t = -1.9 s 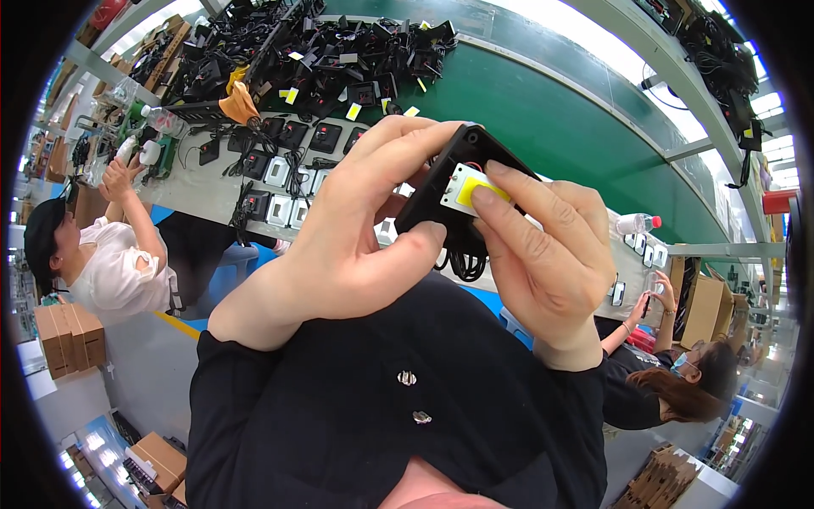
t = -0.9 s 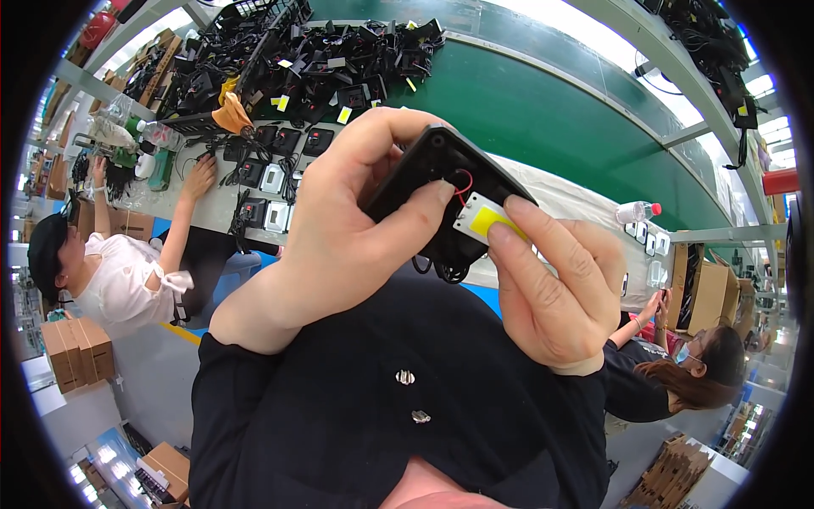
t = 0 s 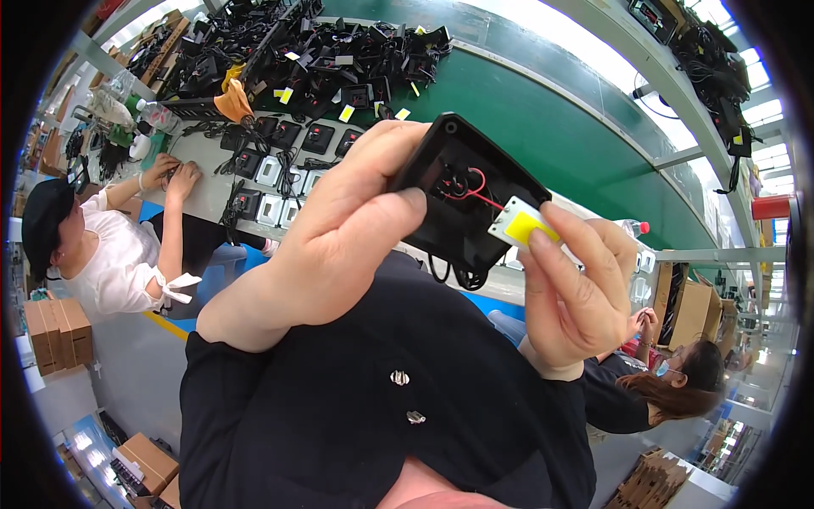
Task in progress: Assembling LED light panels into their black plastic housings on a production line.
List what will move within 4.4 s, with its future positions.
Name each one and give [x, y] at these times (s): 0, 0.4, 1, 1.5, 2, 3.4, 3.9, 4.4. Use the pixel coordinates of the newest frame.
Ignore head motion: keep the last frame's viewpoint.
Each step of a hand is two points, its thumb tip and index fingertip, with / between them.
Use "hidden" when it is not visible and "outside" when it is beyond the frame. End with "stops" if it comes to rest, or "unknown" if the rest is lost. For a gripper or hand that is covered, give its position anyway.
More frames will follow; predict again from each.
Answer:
black plastic lamp housing with cord: [468, 193] [462, 218] [474, 252] [450, 243] [472, 221] [478, 223] [494, 189] [453, 137]
white and yellow LED panel: [524, 227] [539, 231] [545, 263] [464, 220] [469, 226] [474, 219] [493, 187] [462, 133]
left hand: [416, 208]/[458, 139] [444, 184]/[467, 155] [453, 241]/[482, 188] [461, 226]/[481, 185] [441, 224]/[471, 168] [460, 279]/[468, 155] [476, 205]/[483, 140] [447, 139]/[433, 99]
right hand: [519, 251]/[533, 230] [541, 255]/[547, 234] [579, 285]/[577, 254] [497, 253]/[485, 222] [497, 250]/[488, 226] [514, 256]/[483, 231] [500, 202]/[505, 161] [495, 159]/[484, 132]

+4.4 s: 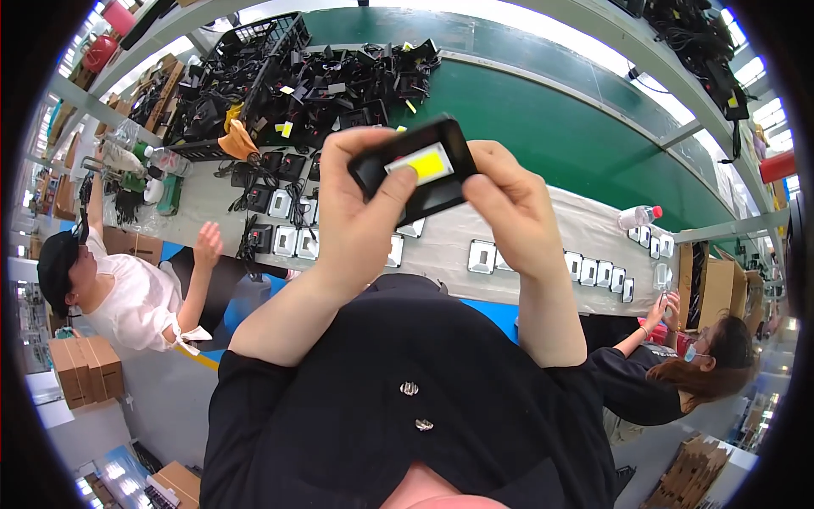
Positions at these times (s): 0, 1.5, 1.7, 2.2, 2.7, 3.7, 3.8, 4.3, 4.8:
black plastic lamp housing with cord: hidden [379, 80] [365, 56] [386, 96] [362, 112] [324, 172] [311, 178] [296, 203] [255, 239]
white and yellow LED panel: hidden [394, 71] [385, 39] [435, 93] [442, 147] [377, 187] [378, 194] [369, 217] [349, 228]
left hand: [407, 175]/[388, 139] [286, 117]/[291, 110] [326, 92]/[337, 84] [375, 95]/[403, 89] [390, 166]/[372, 101] [313, 160]/[349, 129] [303, 161]/[345, 130] [350, 191]/[355, 146] [292, 204]/[349, 146]
right hand: [456, 186]/[444, 161] [388, 101]/[394, 102] [383, 94]/[386, 90] [473, 126]/[455, 103] [465, 182]/[459, 151] [414, 211]/[405, 184] [424, 216]/[406, 188] [419, 239]/[393, 205] [402, 249]/[375, 216]

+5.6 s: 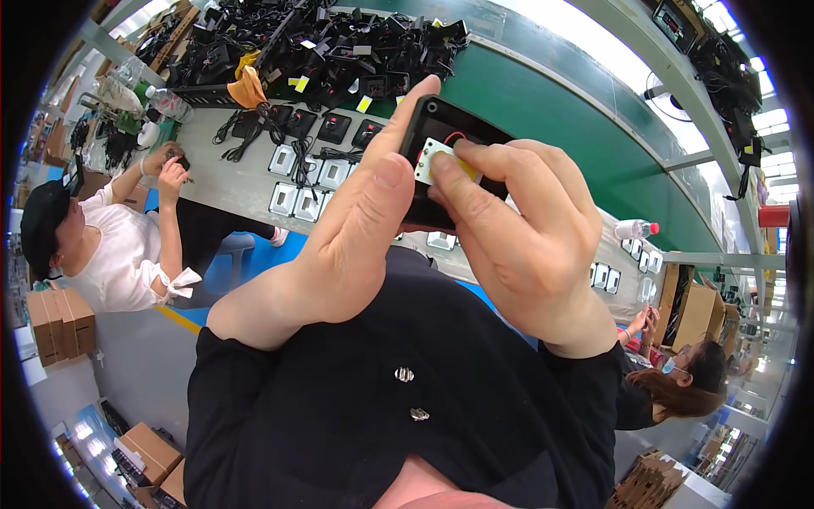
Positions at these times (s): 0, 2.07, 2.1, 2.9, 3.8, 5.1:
black plastic lamp housing with cord: [455, 163] [445, 157] [444, 157] [433, 174] [454, 185] [426, 174]
white and yellow LED panel: [445, 165] [517, 182] [516, 183] [465, 186] [454, 184] [445, 173]
left hand: [386, 143]/[433, 94] [434, 202]/[438, 85] [435, 196]/[436, 85] [407, 192]/[429, 107] [420, 237]/[456, 117] [413, 172]/[412, 121]
right hand: [467, 201]/[461, 159] [520, 217]/[511, 181] [521, 219]/[512, 183] [493, 231]/[477, 184] [474, 214]/[446, 187] [433, 178]/[424, 127]

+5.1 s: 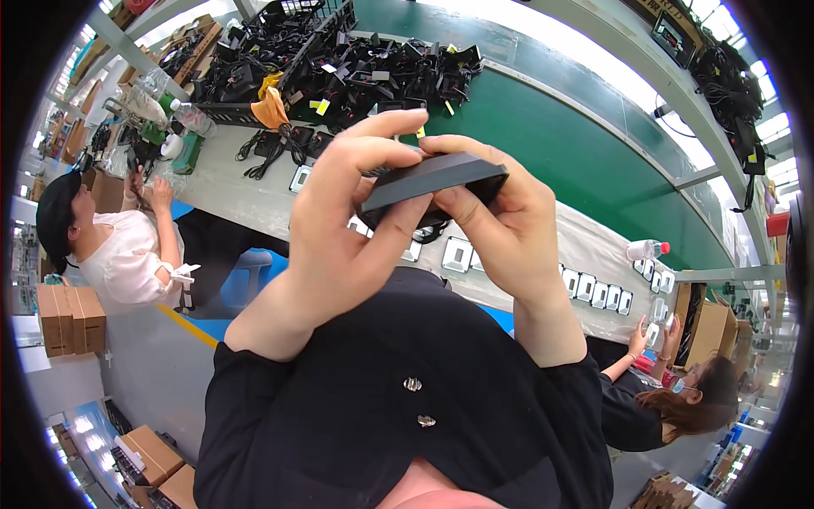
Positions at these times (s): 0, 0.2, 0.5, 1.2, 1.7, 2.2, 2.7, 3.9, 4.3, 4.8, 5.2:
black plastic lamp housing with cord: [432, 187] [434, 196] [423, 178] [213, 39] hidden hidden hidden hidden hidden hidden hidden
white and yellow LED panel: [449, 187] [447, 185] [428, 171] [216, 40] hidden hidden hidden hidden hidden hidden hidden
black plastic lamp housing with cord: hidden hidden hidden [373, 75] [399, 84] [411, 28] [473, 49] [397, 104] [378, 149] [404, 131] [414, 122]
white and yellow LED panel: [421, 131] [421, 131] [421, 131] [421, 131] [421, 131] [397, 37] [497, 96] [453, 136] [418, 148] [445, 151] [472, 145]
left hand: [421, 185]/[420, 143] [424, 183]/[433, 154] [412, 171]/[412, 145] [214, 45]/[206, 41] [299, 74]/[302, 71] [386, 44]/[397, 39] [458, 84]/[465, 46] [385, 140]/[429, 82] [380, 153]/[424, 117] [383, 132]/[429, 92] [423, 135]/[434, 78]
right hand: [439, 191]/[432, 148] [448, 189]/[444, 151] [434, 176]/[429, 147] [411, 153]/[411, 143] [415, 88]/[419, 85] [448, 51]/[446, 51] [489, 114]/[512, 92] [478, 162]/[470, 133] [442, 178]/[434, 149] [466, 183]/[457, 155] [501, 186]/[496, 150]

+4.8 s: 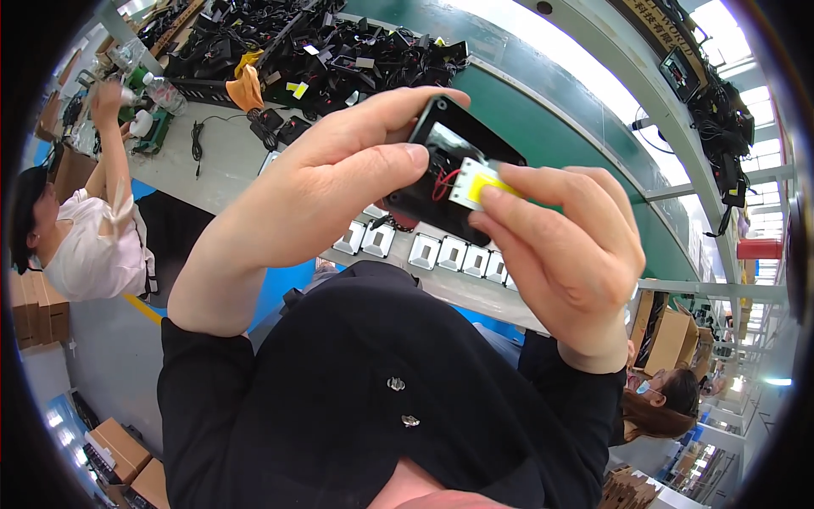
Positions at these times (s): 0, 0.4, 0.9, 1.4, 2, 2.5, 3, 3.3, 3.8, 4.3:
black plastic lamp housing with cord: [455, 169] [451, 156] [460, 175] [467, 173] [462, 172] [458, 170] [424, 162] [388, 149] outside [212, 46]
white and yellow LED panel: [482, 188] [504, 188] [474, 185] [468, 183] [467, 177] [456, 175] [420, 159] [385, 138] outside [215, 45]
left hand: [419, 160]/[465, 110] [457, 164]/[477, 96] [426, 217]/[482, 124] [411, 225]/[457, 112] [425, 222]/[468, 113] [426, 214]/[456, 99] [400, 158]/[409, 98] [357, 118]/[350, 86] outside [251, 89]/[257, 85]
right hand: [493, 221]/[498, 196] [530, 229]/[539, 198] [494, 231]/[506, 196] [485, 233]/[494, 197] [488, 213]/[494, 185] [488, 221]/[482, 185] [430, 152]/[434, 110] [381, 125]/[379, 106] [404, 115]/[407, 108] [434, 76]/[444, 68]

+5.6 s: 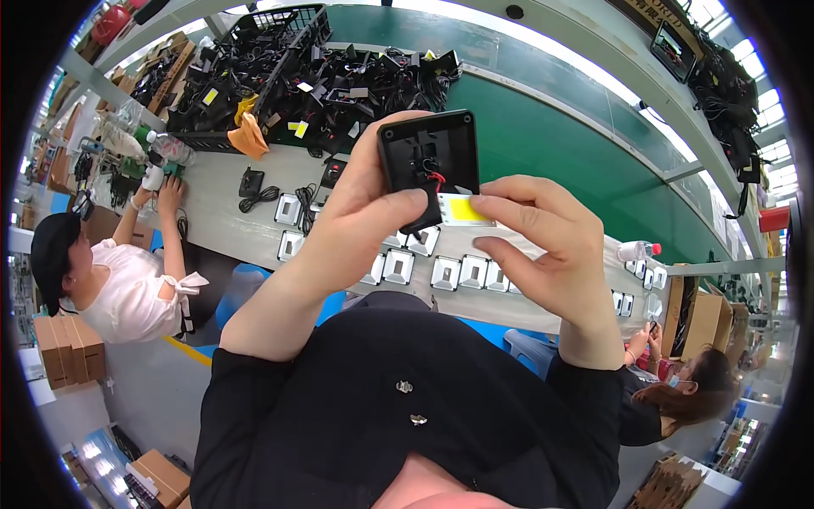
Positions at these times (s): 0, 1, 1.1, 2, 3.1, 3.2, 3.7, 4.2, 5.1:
black plastic lamp housing with cord: [429, 162] [405, 242] [392, 252] [384, 295] [386, 277] [373, 261] [395, 256] [387, 239] [406, 234]
white and yellow LED panel: [466, 210] [460, 230] [459, 237] [420, 254] [403, 251] [383, 234] [396, 226] [398, 208] [406, 200]
left hand: [414, 191]/[418, 116] [393, 250]/[408, 209] [382, 254]/[409, 208] [368, 223]/[411, 222] [371, 305]/[371, 236] [364, 284]/[353, 225] [392, 263]/[367, 228] [380, 235]/[379, 199] [377, 228]/[359, 203]
right hand: [488, 234]/[483, 204] [478, 264]/[441, 242] [467, 278]/[430, 253] [417, 296]/[377, 290] [415, 316]/[385, 288] [415, 295]/[397, 255] [412, 258]/[411, 240] [406, 238]/[394, 190] [393, 216]/[397, 174]

